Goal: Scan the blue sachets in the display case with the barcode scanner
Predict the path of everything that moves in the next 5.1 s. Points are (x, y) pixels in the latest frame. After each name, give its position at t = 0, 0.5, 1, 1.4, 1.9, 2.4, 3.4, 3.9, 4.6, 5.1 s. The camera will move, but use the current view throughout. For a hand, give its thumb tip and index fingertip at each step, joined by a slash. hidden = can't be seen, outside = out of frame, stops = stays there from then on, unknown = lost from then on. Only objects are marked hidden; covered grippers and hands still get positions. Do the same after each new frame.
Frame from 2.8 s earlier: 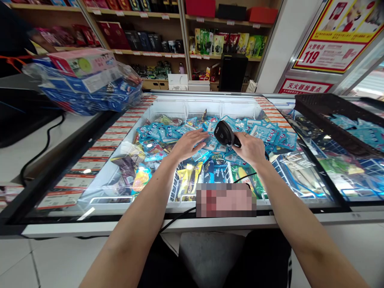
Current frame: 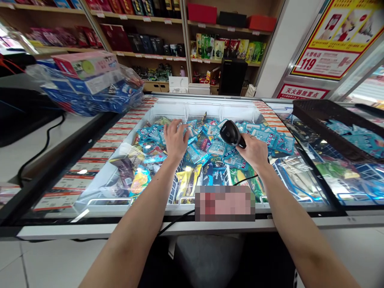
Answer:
black barcode scanner: (231, 134) (231, 133) (230, 135) (230, 134) (229, 135) (229, 136) (223, 142) (222, 142) (230, 134) (232, 134)
blue sachet: hidden hidden hidden hidden (208, 147) (204, 140) (196, 131) (196, 131) (187, 129) (186, 131)
left hand: (190, 133)/(190, 127) (196, 138)/(198, 137) (195, 138)/(199, 136) (206, 145)/(214, 141) (213, 150)/(213, 139) (211, 148)/(208, 132) (193, 132)/(187, 127) (194, 132)/(189, 129) (185, 131)/(176, 124) (198, 138)/(200, 138)
right hand: (239, 144)/(240, 136) (238, 144)/(240, 136) (238, 144)/(238, 137) (237, 144)/(239, 137) (237, 145)/(238, 137) (236, 147)/(237, 138) (232, 150)/(231, 141) (232, 150)/(230, 141) (238, 144)/(240, 136) (239, 143)/(241, 136)

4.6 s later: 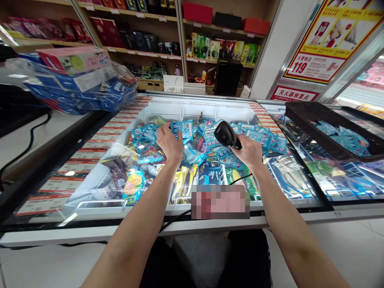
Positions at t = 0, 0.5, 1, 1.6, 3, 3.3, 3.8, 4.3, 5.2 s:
blue sachet: hidden hidden hidden (203, 142) (206, 130) stops
left hand: (181, 131)/(172, 124) (194, 139)/(196, 139) (195, 137)/(194, 129) (210, 139)/(201, 139) (199, 134)/(199, 125) (200, 136)/(202, 126) stops

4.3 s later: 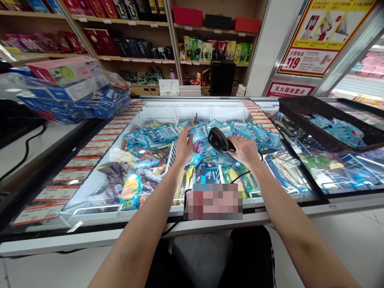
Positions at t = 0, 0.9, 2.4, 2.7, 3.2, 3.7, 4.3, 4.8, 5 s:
blue sachet: (199, 133) (198, 132) (186, 132) (179, 132) (167, 132) stops
left hand: (192, 135)/(194, 128) (192, 137)/(194, 128) (182, 134)/(177, 125) (176, 133)/(171, 127) (205, 147)/(208, 139) (202, 144)/(194, 135) (189, 137)/(190, 128) (189, 136)/(192, 127) (190, 136)/(193, 128)

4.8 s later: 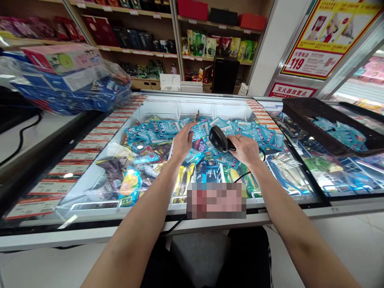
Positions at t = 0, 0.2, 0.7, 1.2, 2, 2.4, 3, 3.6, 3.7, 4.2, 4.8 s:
blue sachet: (200, 130) (200, 130) (200, 132) (187, 129) (184, 130) (177, 132) (171, 135) (171, 135) (171, 135) hidden hidden
blue sachet: hidden hidden hidden hidden hidden hidden (205, 143) (203, 133) (202, 131) (197, 129) (199, 130)
left hand: (194, 133)/(197, 124) (194, 133)/(198, 124) (194, 133)/(198, 125) (179, 132)/(180, 123) (192, 140)/(199, 138) (194, 136)/(192, 136) (213, 148)/(204, 138) (199, 135)/(194, 125) (196, 133)/(193, 125) (190, 131)/(191, 122) (193, 131)/(195, 124)

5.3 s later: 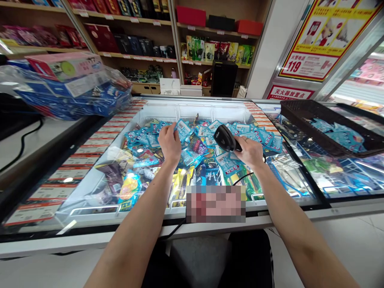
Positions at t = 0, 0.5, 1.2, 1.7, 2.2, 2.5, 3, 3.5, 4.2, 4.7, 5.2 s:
blue sachet: (182, 130) (174, 139) (168, 140) (168, 140) (168, 140) hidden hidden hidden hidden hidden hidden
blue sachet: hidden hidden hidden hidden (201, 141) (201, 142) (193, 129) (191, 128) (193, 128) (184, 127) (168, 132)
left hand: (177, 131)/(177, 123) (200, 144)/(198, 139) (198, 142)/(202, 134) (207, 146)/(207, 140) (205, 145)/(201, 141) (206, 147)/(202, 141) (191, 133)/(187, 130) (189, 133)/(184, 131) (190, 133)/(185, 131) (182, 131)/(178, 130) (181, 134)/(168, 120)

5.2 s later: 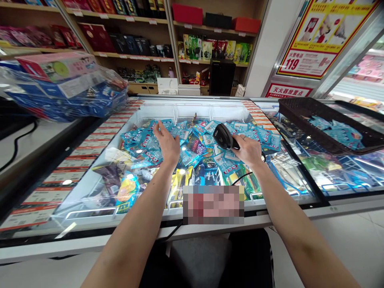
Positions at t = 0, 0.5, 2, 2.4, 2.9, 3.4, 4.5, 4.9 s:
black barcode scanner: (224, 137) (224, 137) (224, 137) (223, 137) (224, 136) (223, 137) (219, 142) (225, 137)
blue sachet: hidden hidden (202, 150) (202, 142) (190, 134) (188, 131) (188, 131) (171, 133)
left hand: (178, 134)/(164, 121) (205, 150)/(210, 140) (209, 159)/(209, 141) (203, 149)/(203, 134) (190, 137)/(191, 129) (178, 131)/(176, 126) (181, 131)/(177, 127) (164, 132)/(157, 123)

